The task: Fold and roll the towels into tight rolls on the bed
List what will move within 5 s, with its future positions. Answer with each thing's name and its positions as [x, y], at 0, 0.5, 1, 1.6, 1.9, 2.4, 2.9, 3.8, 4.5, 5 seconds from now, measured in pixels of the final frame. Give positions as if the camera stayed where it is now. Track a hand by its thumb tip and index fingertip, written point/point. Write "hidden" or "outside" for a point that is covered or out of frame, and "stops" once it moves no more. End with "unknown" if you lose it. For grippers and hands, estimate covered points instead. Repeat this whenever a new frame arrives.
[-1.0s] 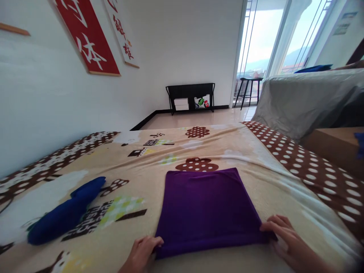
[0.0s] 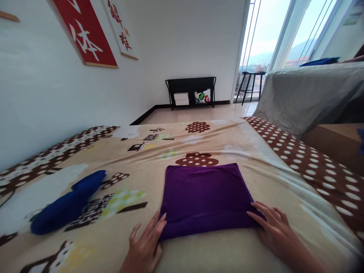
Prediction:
left hand: [154, 241]/[169, 224] [162, 224]/[168, 220] [186, 230]/[199, 217] [185, 220]/[193, 203] [180, 209]/[180, 193] [177, 210]/[178, 193] [165, 218]/[174, 210] [177, 208]/[178, 194] [187, 194]/[191, 182] [167, 211]/[172, 197]
right hand: [263, 226]/[248, 214] [254, 213]/[245, 208] [238, 228]/[222, 217] [227, 220]/[218, 202] [239, 200]/[235, 186] [243, 196]/[238, 182] [252, 207]/[243, 203] [229, 203]/[227, 189] [228, 197]/[222, 183] [251, 213]/[240, 198]

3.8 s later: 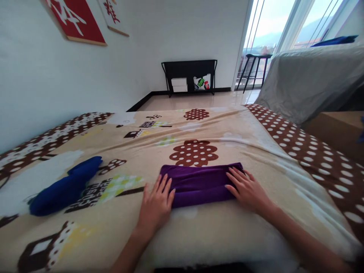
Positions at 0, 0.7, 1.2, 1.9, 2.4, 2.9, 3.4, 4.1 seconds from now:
purple towel: [201, 185] [200, 186] [202, 185] [201, 189] [201, 188] [200, 174] [198, 172] [236, 192]
left hand: [175, 193]/[175, 180] [184, 181]/[188, 169] [164, 196]/[170, 183] [184, 201]/[188, 188] [163, 200]/[170, 190] [194, 188]/[196, 172] [170, 180]/[173, 171] [228, 225]/[235, 217]
right hand: [226, 189]/[224, 176] [225, 183]/[219, 170] [246, 197]/[236, 183] [229, 194]/[218, 182] [240, 186]/[232, 177] [213, 186]/[203, 171] [231, 170]/[223, 164] [283, 169]/[257, 151]

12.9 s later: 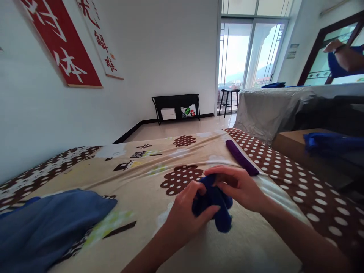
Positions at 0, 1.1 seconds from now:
royal blue towel with green trim: [213, 202] [206, 211]
left hand: [216, 207]/[206, 195] [200, 181]/[199, 194]
right hand: [216, 185]/[206, 173] [205, 180]/[213, 187]

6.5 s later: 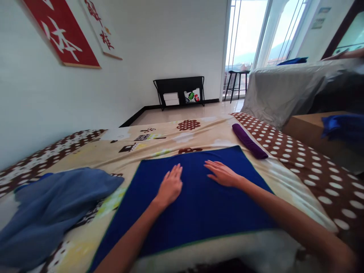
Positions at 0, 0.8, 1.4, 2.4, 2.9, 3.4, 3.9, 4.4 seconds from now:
royal blue towel with green trim: [192, 201] [197, 190] [195, 191] [196, 196] [196, 200] [197, 197] [201, 199] [197, 197]
right hand: [212, 175]/[209, 167] [227, 156]/[226, 149] [197, 164]/[193, 158] unknown

